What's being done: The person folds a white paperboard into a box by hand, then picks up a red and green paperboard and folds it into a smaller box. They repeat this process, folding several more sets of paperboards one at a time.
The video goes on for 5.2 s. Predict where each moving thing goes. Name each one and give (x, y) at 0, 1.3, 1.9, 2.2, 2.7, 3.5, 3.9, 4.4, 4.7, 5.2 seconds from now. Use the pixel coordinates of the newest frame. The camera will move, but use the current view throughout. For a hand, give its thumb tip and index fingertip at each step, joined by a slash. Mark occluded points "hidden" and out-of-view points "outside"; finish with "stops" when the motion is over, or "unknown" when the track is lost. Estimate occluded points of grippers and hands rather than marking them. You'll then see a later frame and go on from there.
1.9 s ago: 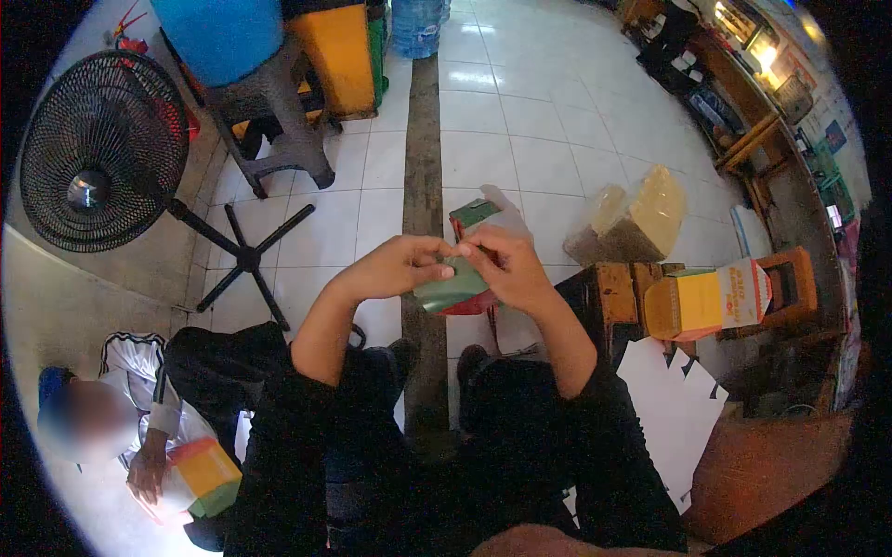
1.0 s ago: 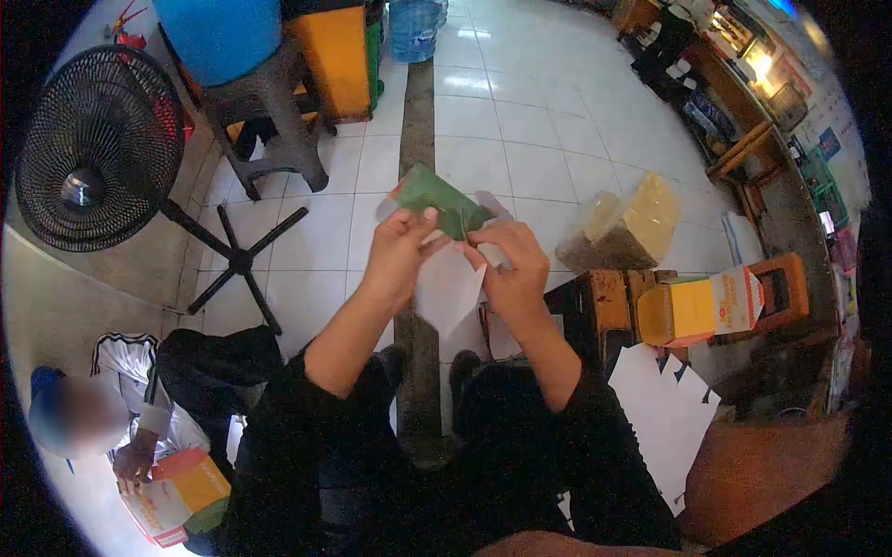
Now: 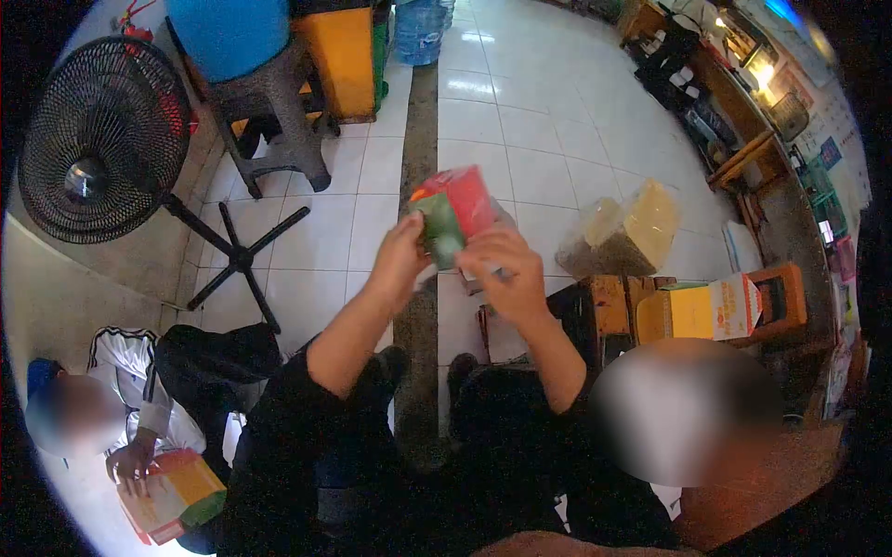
red and green paperboard box: (454, 220) (444, 248) (447, 247) (449, 238) (465, 248) (518, 281) (514, 322) stops
red and green paperboard box: (662, 419) (662, 419) (662, 419) (662, 419) (662, 419) (662, 419) (662, 419) (662, 419) (651, 439) (691, 433)
left hand: (417, 209)/(440, 212) (466, 238)/(433, 201) (458, 235)/(438, 207) (471, 242)/(437, 197) (471, 245)/(446, 198) (432, 312)/(416, 267) (435, 307)/(422, 271) (450, 305)/(447, 269) (452, 311)/(449, 274) (463, 311)/(476, 266)
right hand: (463, 262)/(467, 246) (459, 267)/(449, 247) (458, 265)/(448, 267) (440, 304)/(443, 274) (438, 302)/(436, 280) (493, 300)/(502, 296) (509, 335)/(533, 339) (581, 342)/(595, 347) (604, 387)/(637, 400) (722, 433)/(718, 420)

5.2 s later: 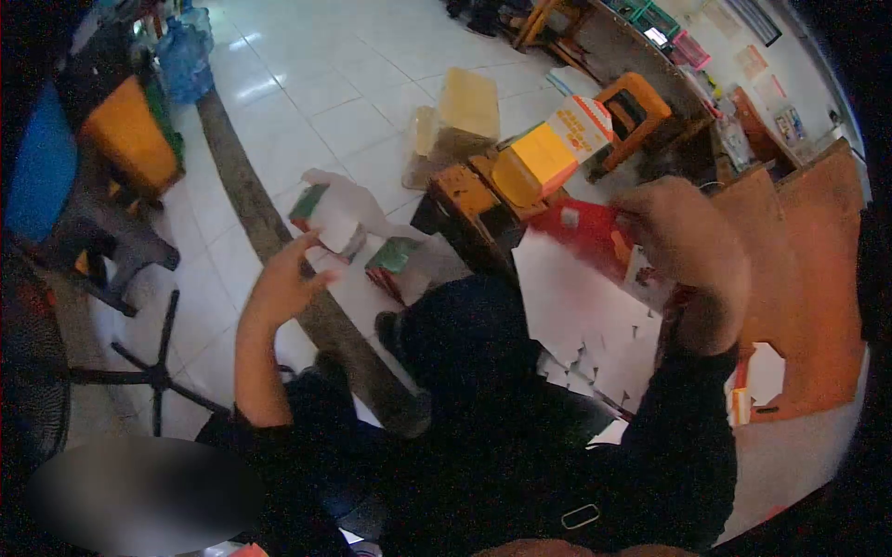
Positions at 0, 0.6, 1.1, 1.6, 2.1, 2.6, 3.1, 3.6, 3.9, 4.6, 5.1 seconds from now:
red and green paperboard box: (606, 244) (331, 225) (324, 217) (224, 260) (185, 260) (209, 257) (213, 257) (287, 262) (290, 287) (287, 317) (256, 210)
left hand: (332, 277)/(319, 232) (273, 256)/(296, 232) (294, 233)/(289, 235) (242, 205)/(251, 192) (254, 217)/(254, 208) (260, 209)/(265, 208) (273, 214)/(282, 222) (274, 229)/(276, 211) (275, 244)/(271, 218) (275, 238)/(275, 205) (200, 225)/(169, 235)
right hand: (633, 224)/(622, 216) (337, 121)/(321, 104) (369, 139)/(373, 109) (299, 224)/(287, 179) (281, 234)/(263, 212) (283, 235)/(264, 207) (283, 233)/(270, 204) (302, 192)/(307, 176) (296, 223)/(291, 216) (290, 248)/(285, 241) (307, 187)/(318, 180)

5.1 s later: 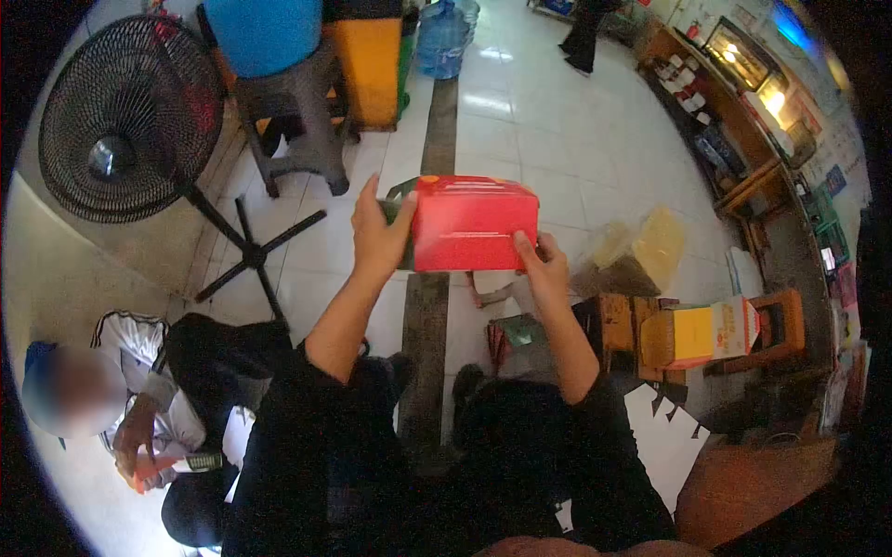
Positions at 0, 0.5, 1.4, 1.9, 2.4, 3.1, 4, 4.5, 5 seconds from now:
red and green paperboard box: (467, 226) (498, 291) (462, 321) (458, 326) (443, 263) (438, 254) (456, 252) (457, 247) (483, 247)
left hand: (407, 195)/(374, 179) (481, 286)/(487, 279) (462, 299)/(463, 300) (462, 309)/(450, 311) (422, 217)/(432, 219) (464, 229)/(477, 233) (458, 228)/(471, 231) (457, 230)/(468, 238) (479, 249)/(486, 253)
right hand: (513, 237)/(520, 235) (505, 251)/(498, 236) (475, 280)/(481, 266) (457, 298)/(466, 283) (476, 275)/(484, 255) (485, 259)/(489, 239) (489, 266)/(484, 250) (488, 265)/(484, 247) (481, 265)/(493, 228)

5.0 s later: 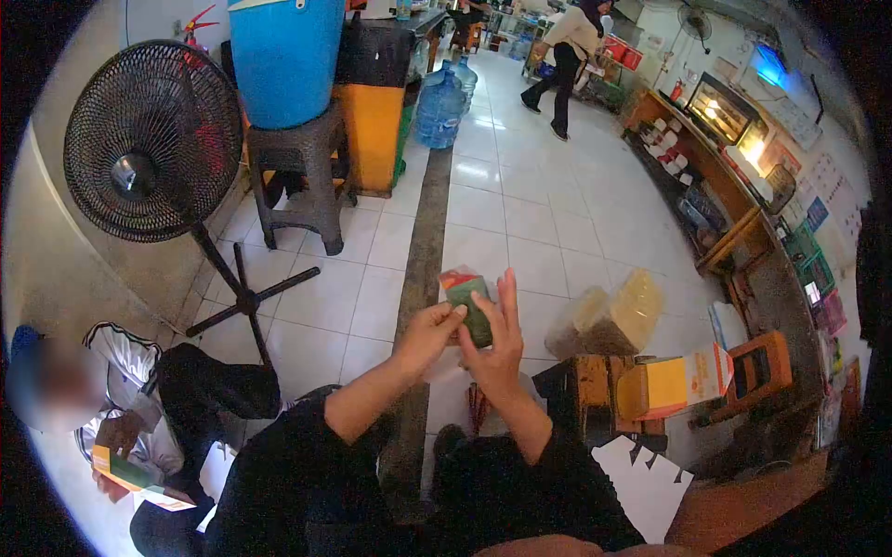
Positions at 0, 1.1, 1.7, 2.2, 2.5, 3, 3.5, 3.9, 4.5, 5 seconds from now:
red and green paperboard box: (466, 309) (457, 313) (452, 330) (465, 329) (516, 312) (483, 343) (491, 347) stops
red and green paperboard box: (643, 485) (643, 485) (643, 485) (643, 485) (643, 485) (643, 485) (643, 485) (634, 494) (633, 515) (671, 525)
left hand: (462, 311)/(469, 316) (436, 276)/(431, 262) (439, 287)/(430, 287) (450, 301)/(437, 268) (424, 357)/(413, 336) (426, 365)/(421, 342) (431, 362)/(425, 339) (441, 373)/(438, 349) (435, 374)/(434, 350) (435, 377)/(435, 351)
right hand: (463, 325)/(475, 293) (486, 306)/(499, 290) (493, 309)/(494, 308) (502, 335)/(497, 320) (505, 326)/(510, 310) (494, 344)/(507, 333) (567, 361)/(580, 352) (581, 477)/(607, 478) (622, 483)/(647, 475) (688, 460)/(702, 457)

